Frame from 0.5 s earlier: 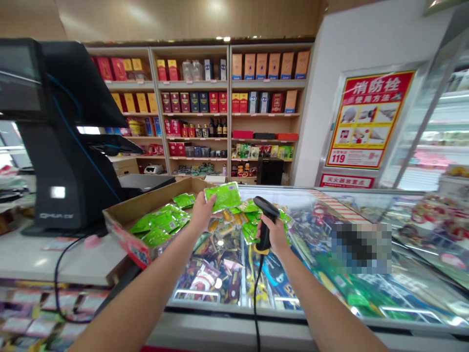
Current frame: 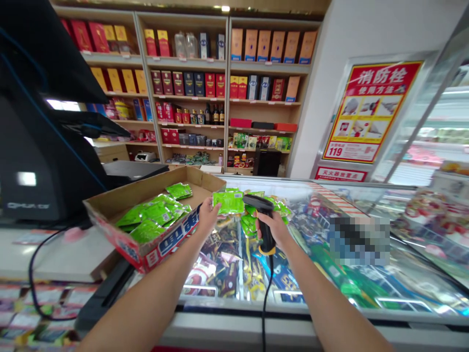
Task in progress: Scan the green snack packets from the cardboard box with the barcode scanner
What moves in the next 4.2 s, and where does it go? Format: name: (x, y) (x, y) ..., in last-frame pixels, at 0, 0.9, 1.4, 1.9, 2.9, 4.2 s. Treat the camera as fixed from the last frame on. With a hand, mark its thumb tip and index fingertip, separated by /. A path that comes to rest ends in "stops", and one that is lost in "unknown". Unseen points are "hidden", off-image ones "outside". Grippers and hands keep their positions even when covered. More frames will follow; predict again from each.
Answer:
black and yellow barcode scanner: (265, 221) (264, 221) (280, 208) (276, 210) (269, 213) (261, 223)
green snack packet: (229, 202) (228, 202) (249, 193) (260, 199) hidden hidden
green snack packet: hidden hidden hidden hidden (160, 188) (226, 204)
left hand: (224, 204)/(218, 201) (225, 204)/(217, 200) (245, 197)/(238, 194) unknown
right hand: (256, 214)/(256, 220) (257, 213)/(258, 219) (278, 202)/(275, 204) (274, 203)/(271, 205) (265, 208)/(263, 212) (253, 218)/(254, 227)

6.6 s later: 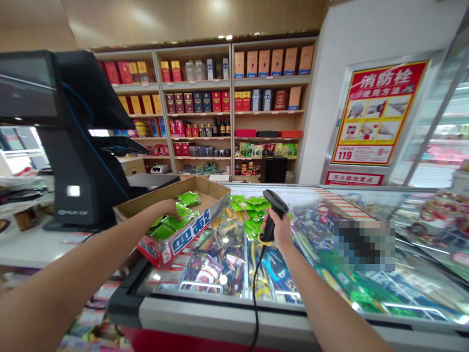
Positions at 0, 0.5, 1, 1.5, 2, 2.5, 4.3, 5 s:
black and yellow barcode scanner: (272, 214) (272, 215) (269, 217) (265, 220) (260, 226) (261, 225) (265, 221) (264, 223)
green snack packet: hidden hidden (178, 206) (228, 203) (227, 210) (228, 211) (242, 250) (242, 250)
green snack packet: hidden hidden hidden hidden hidden hidden (192, 194) (214, 180)
left hand: (191, 202)/(180, 202) (189, 210)/(179, 208) (177, 209)/(175, 204) (222, 206)/(217, 204) (224, 213)/(220, 212) (224, 214)/(221, 212) (199, 190)/(187, 188) (210, 180)/(207, 181)
right hand: (269, 208)/(268, 212) (267, 209)/(267, 214) (265, 210)/(264, 214) (261, 215)/(259, 216) (252, 221)/(255, 228) (253, 220)/(255, 227) (261, 213)/(258, 214) (259, 215)/(256, 216)

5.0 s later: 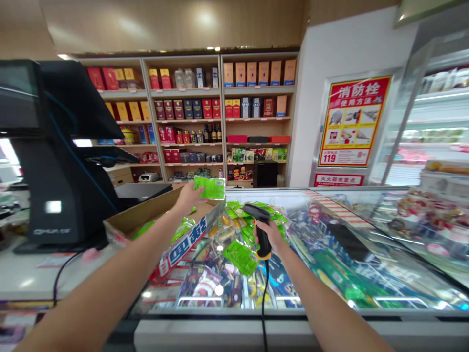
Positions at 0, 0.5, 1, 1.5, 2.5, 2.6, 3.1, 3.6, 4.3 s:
green snack packet: (210, 188) (224, 216) (227, 217) (233, 220) (236, 237) stops
green snack packet: (185, 208) (185, 208) (185, 208) (185, 208) (190, 206) (191, 206) (197, 198) (229, 200) (228, 215)
left hand: (206, 188)/(202, 189) (220, 219)/(218, 216) (223, 220)/(220, 218) (227, 221)/(225, 218) (195, 189)/(184, 193) (196, 191)/(185, 195) (201, 189)/(196, 189) (224, 197)/(219, 197) (225, 215)/(221, 215)

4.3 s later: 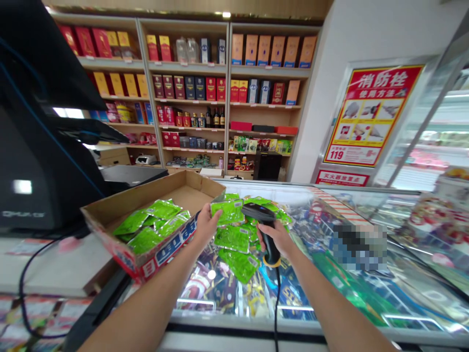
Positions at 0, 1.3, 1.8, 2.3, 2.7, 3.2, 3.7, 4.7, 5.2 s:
black and yellow barcode scanner: (266, 231) (270, 227) (269, 226) (269, 226) (266, 233) (262, 237) (267, 230) (274, 223) (274, 223)
green snack packet: (227, 212) (237, 235) (237, 235) (237, 235) (237, 235) (237, 235) (237, 235) hidden hidden
green snack packet: hidden hidden hidden hidden (227, 201) (234, 203) (231, 205) (248, 257) (248, 257)
left hand: (222, 210)/(218, 209) (203, 185)/(194, 186) unknown
right hand: (257, 225)/(258, 231) (263, 218)/(259, 221) (263, 219)/(260, 221) (262, 219)/(258, 221) (258, 225)/(255, 227) (252, 234)/(253, 240) (261, 222)/(257, 224) (269, 214)/(264, 215) (268, 213)/(264, 216)

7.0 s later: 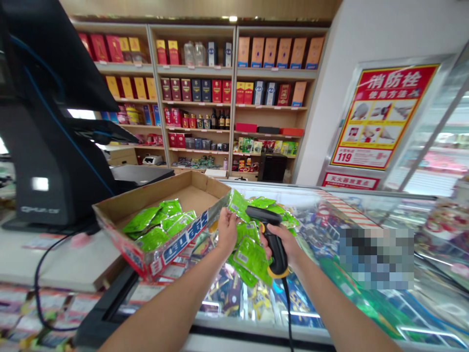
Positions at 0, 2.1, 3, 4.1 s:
black and yellow barcode scanner: (273, 239) (287, 218) (270, 242) (282, 224)
green snack packet: (239, 204) (242, 224) hidden hidden
green snack packet: hidden (198, 183) (239, 206) (245, 216)
left hand: (237, 212)/(231, 217) (192, 179)/(190, 178) (237, 216)/(233, 217) (238, 214)/(231, 214)
right hand: (266, 224)/(261, 231) (285, 210)/(280, 212) (263, 227)/(258, 234) (279, 214)/(273, 218)

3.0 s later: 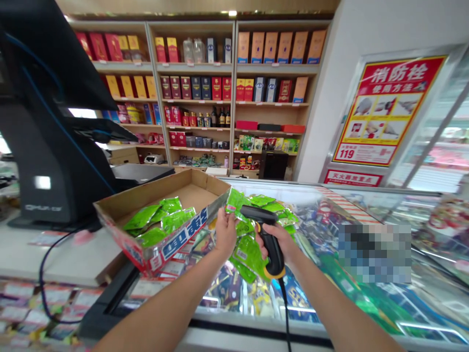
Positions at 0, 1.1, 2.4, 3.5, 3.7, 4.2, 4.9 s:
black and yellow barcode scanner: (268, 239) (280, 221) (284, 217) (276, 231) (275, 232) (274, 231) (281, 220)
green snack packet: (237, 202) (243, 213) (256, 236) stops
green snack packet: hidden hidden (181, 213) (233, 220) stops
left hand: (236, 213)/(232, 214) (237, 211)/(230, 211) (180, 217)/(177, 212) (228, 209)/(231, 211) (228, 209)/(232, 211) (227, 209)/(230, 211) (221, 201)/(222, 195)
right hand: (262, 224)/(257, 230) (277, 211)/(272, 215) (281, 207)/(276, 210) (267, 225)/(264, 228) (266, 226)/(265, 229) (265, 224)/(264, 228) (275, 211)/(272, 214)

